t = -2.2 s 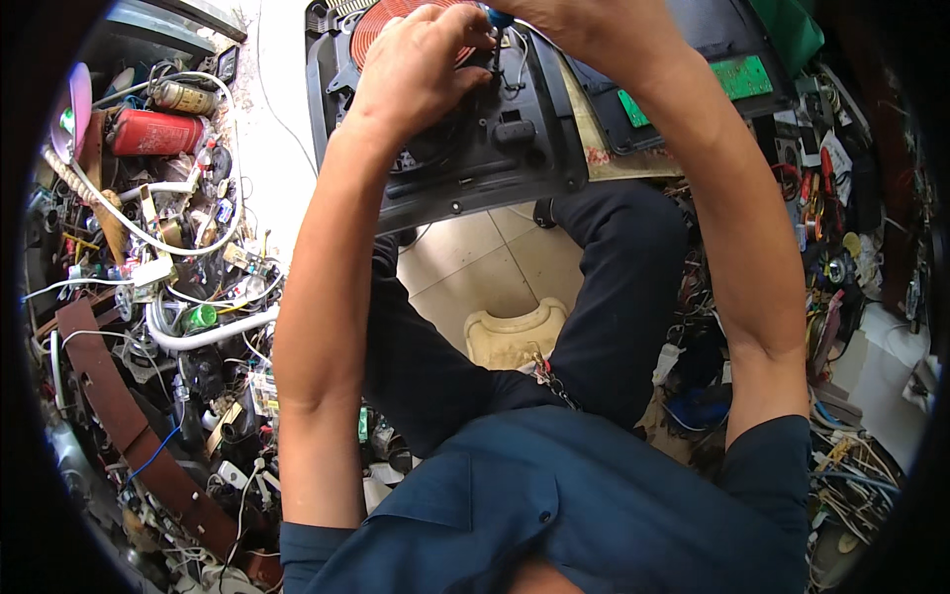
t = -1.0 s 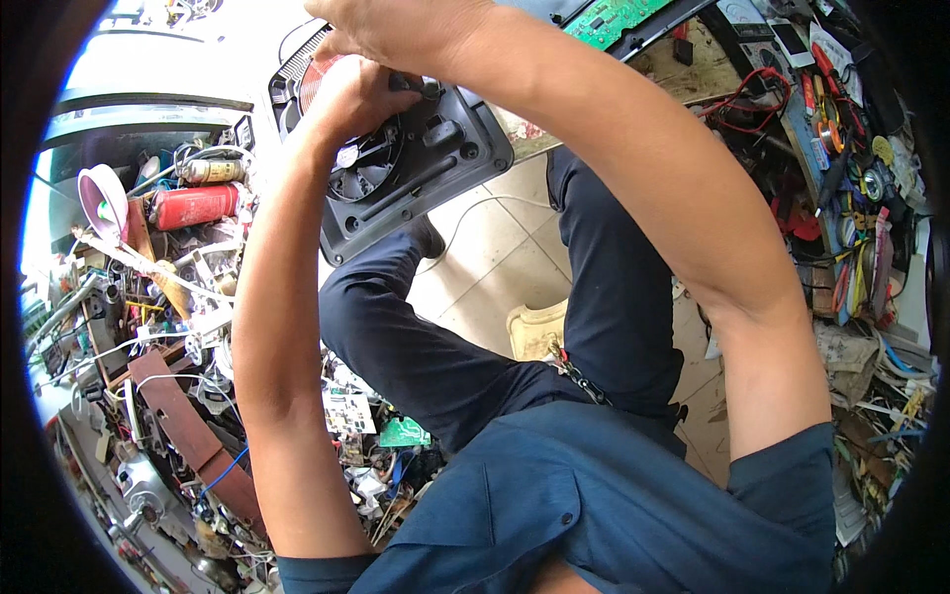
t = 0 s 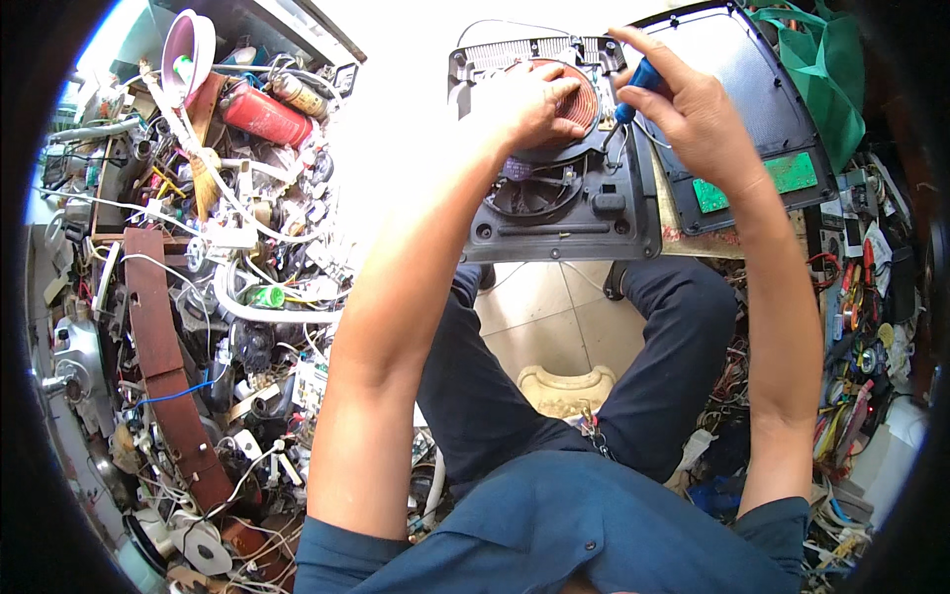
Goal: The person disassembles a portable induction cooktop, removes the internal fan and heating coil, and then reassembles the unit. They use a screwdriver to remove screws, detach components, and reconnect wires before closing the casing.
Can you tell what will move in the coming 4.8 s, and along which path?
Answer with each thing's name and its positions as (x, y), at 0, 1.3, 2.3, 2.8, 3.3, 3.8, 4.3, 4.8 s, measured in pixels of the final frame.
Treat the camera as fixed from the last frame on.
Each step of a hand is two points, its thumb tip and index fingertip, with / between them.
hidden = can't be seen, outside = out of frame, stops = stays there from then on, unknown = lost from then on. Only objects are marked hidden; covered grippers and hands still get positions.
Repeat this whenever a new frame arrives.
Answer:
blue-handled screwdriver: (628, 105) (620, 99) (622, 104) (631, 87) (624, 95) (625, 94) (614, 92) (638, 72)
left hand: (581, 135)/(575, 80) (544, 192)/(554, 179) (570, 230)/(572, 224) (537, 50)/(539, 44) (575, 53)/(571, 48) (577, 63)/(574, 58) stops
right hand: (629, 84)/(616, 36) (605, 94)/(606, 68) (608, 88)/(613, 45) (607, 90)/(612, 44) (616, 97)/(621, 48) (619, 100)/(617, 55) (606, 107)/(598, 53) (628, 64)/(638, 22)

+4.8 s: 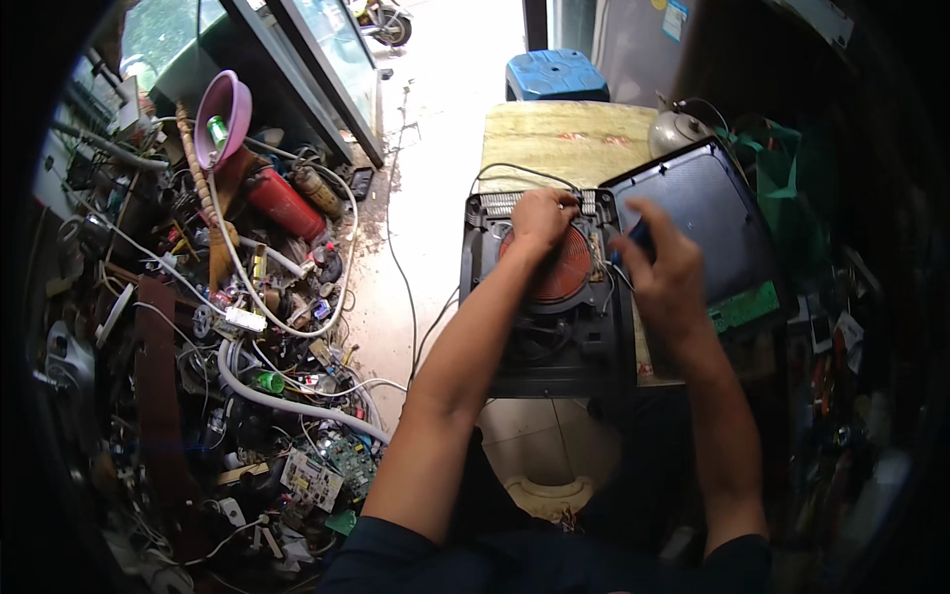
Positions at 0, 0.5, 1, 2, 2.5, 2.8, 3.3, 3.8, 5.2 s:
blue-handled screwdriver: (626, 247) (602, 178) (593, 175) (582, 178) (575, 177) (574, 176) (576, 171) (576, 179) (574, 170)
left hand: (577, 210)/(574, 199) (576, 209)/(567, 191) (573, 210)/(567, 195) (575, 209)/(571, 199) (577, 208)/(571, 201) (576, 210)/(570, 201) (561, 203)/(560, 188) (540, 302)/(543, 291) (549, 339)/(549, 331)
right hand: (619, 238)/(631, 201) (600, 166)/(611, 133) (590, 163)/(600, 130) (575, 168)/(573, 133) (572, 166)/(562, 130) (565, 168)/(564, 134) (563, 159)/(561, 117) (585, 164)/(590, 165) (583, 167)/(586, 168)

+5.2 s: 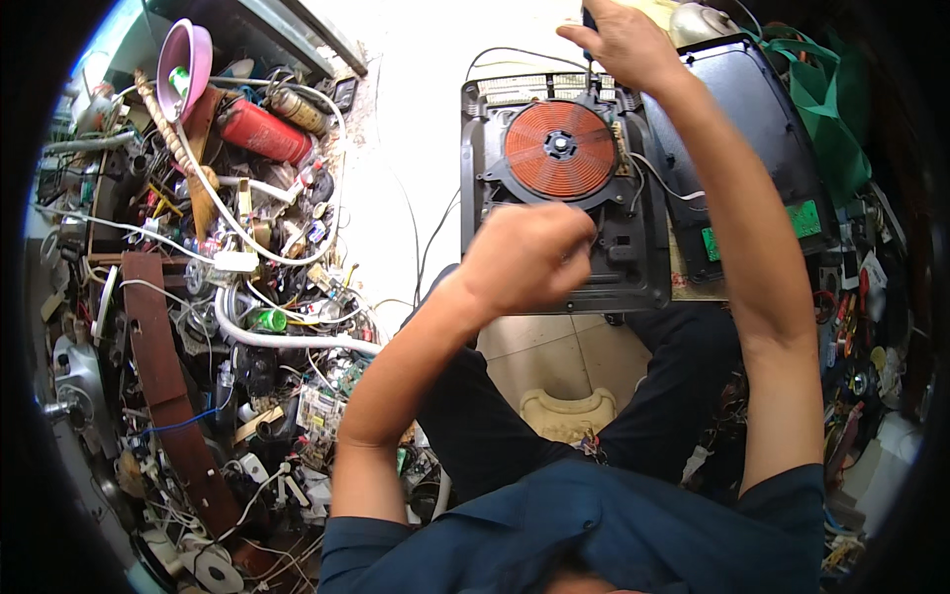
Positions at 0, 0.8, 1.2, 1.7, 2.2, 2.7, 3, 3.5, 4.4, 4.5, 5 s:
blue-handled screwdriver: (588, 52) (592, 51) (592, 49) (588, 48) (594, 49) (592, 52) (590, 52) (594, 51) (520, 81) (490, 121) (485, 135)
left hand: (573, 245)/(573, 235) (485, 172)/(484, 169) (487, 177)/(485, 169) (492, 177)/(485, 168) (494, 174)/(489, 170) stops
right hand: (599, 49)/(601, 51) (600, 32)/(609, 38) (583, 37)/(584, 17) (570, 30)/(570, 4) (579, 24)/outside (574, 28)/outside (571, 29)/outside (575, 23)/outside (516, 57)/(516, 12) (481, 102)/(476, 56) (482, 120)/(469, 77)

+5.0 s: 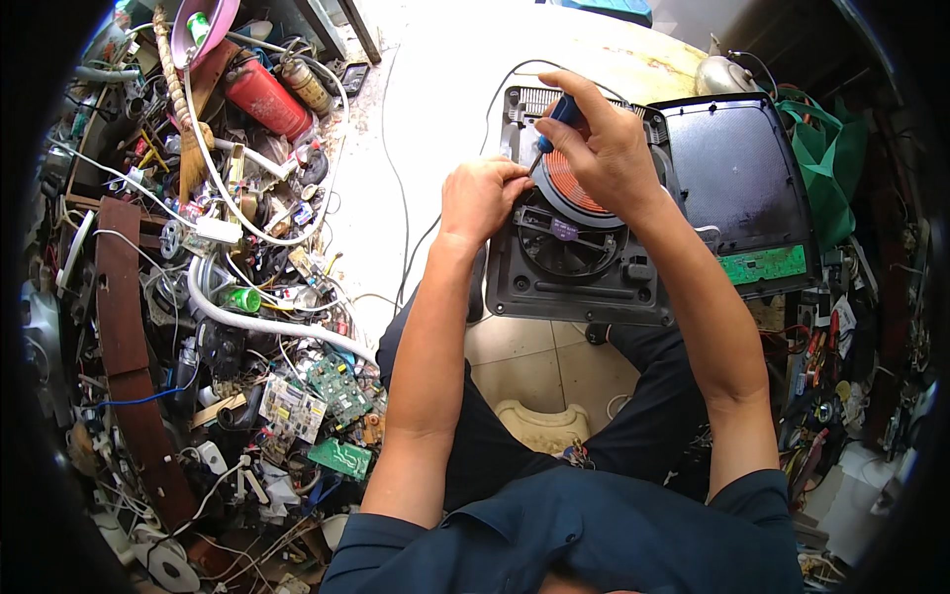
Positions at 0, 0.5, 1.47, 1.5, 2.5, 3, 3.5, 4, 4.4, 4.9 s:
blue-handled screwdriver: (548, 140) (538, 133) (536, 126) (535, 126) (519, 132) (519, 133) (515, 128) (527, 138) (532, 141) (514, 148)
left hand: (530, 181)/(525, 172) (529, 183)/(524, 175) (528, 186)/(524, 164) (530, 185)/(525, 163) (529, 184)/(522, 179) (529, 184)/(523, 179) (527, 186)/(525, 179) (531, 188)/(529, 176) (522, 183)/(522, 166) (511, 169)/(490, 165)
right hand: (546, 126)/(547, 82) (531, 124)/(516, 77) (524, 127)/(503, 70) (521, 128)/(499, 69) (500, 135)/(491, 78) (508, 131)/(501, 85) (490, 134)/(487, 94) (522, 138)/(493, 82) (520, 132)/(507, 79) (511, 123)/(509, 90)

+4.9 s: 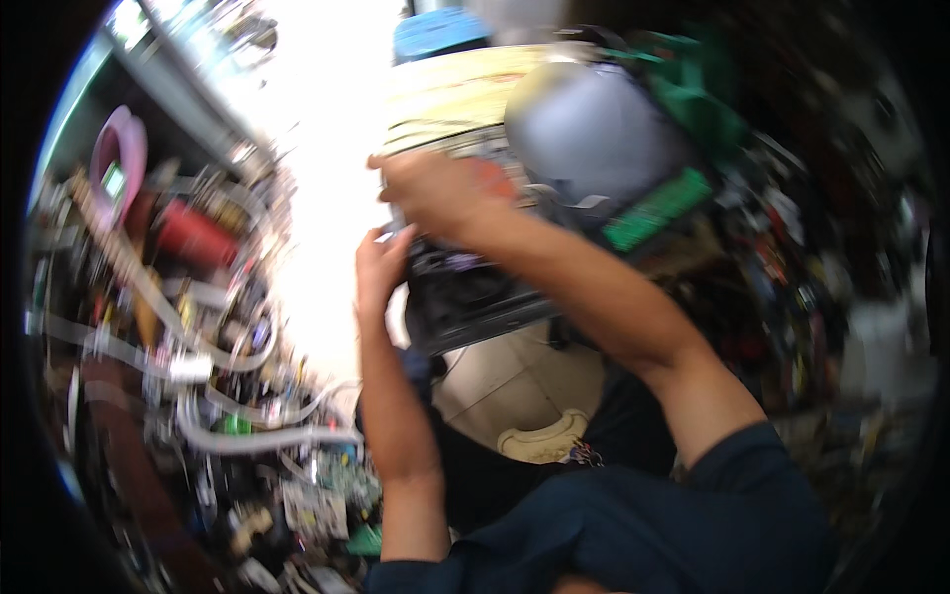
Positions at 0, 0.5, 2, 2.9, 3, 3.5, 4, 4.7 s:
blue-handled screwdriver: (398, 212) (638, 150) hidden hidden hidden hidden hidden hidden
black cooktop top cover with control board: (609, 151) (609, 151) (609, 151) (626, 145) (622, 142) (529, 171) (599, 180) (609, 178)
left hand: (412, 229)/(397, 232) (392, 238)/(382, 238) (377, 286)/(364, 281) (414, 226)/(410, 214) (427, 212)/(428, 197) (401, 189)/(458, 144) (419, 205)/(435, 177) (392, 206)/(406, 181)
right hand: (387, 194)/(377, 167) (609, 155)/(643, 124) (716, 219)/(717, 213) (709, 171)/(693, 160) (688, 167)/(676, 161) (543, 222)/(531, 192) (569, 286)/(575, 267) (564, 201)/(566, 188)

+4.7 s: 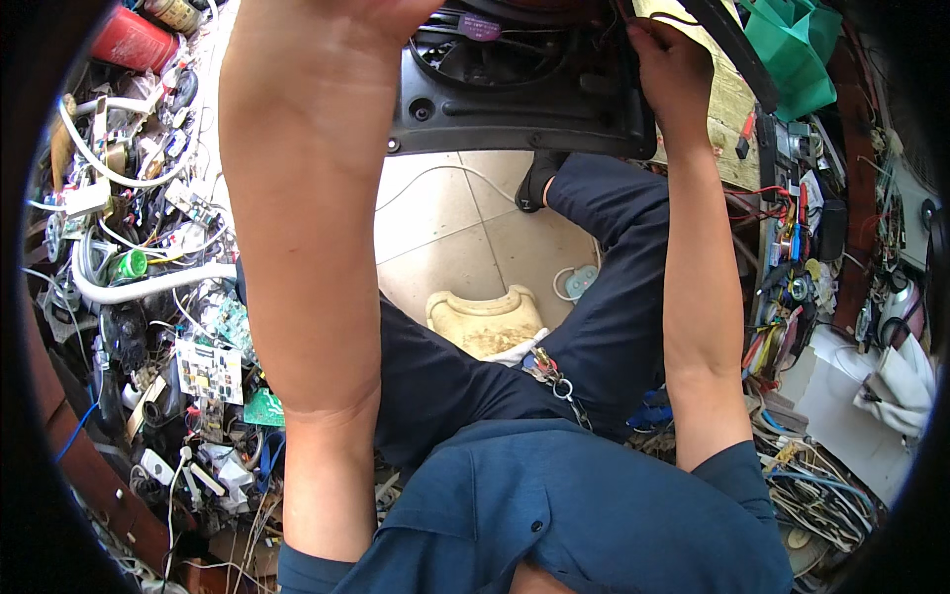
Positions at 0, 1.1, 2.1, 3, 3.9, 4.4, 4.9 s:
black cooktop top cover with control board: (717, 30) (687, 16) (679, 42) (669, 53) (585, 25) outside (498, 19)
left hand: outside outside outside outside (348, 2)/outside (382, 13)/(375, 6) (372, 84)/(365, 51)
right hand: (629, 28)/(634, 18) (600, 22)/(596, 6) (621, 54)/(623, 38) (635, 62)/(623, 35) (724, 51)/(693, 36) (638, 15)/(629, 5) (630, 53)/(624, 32)

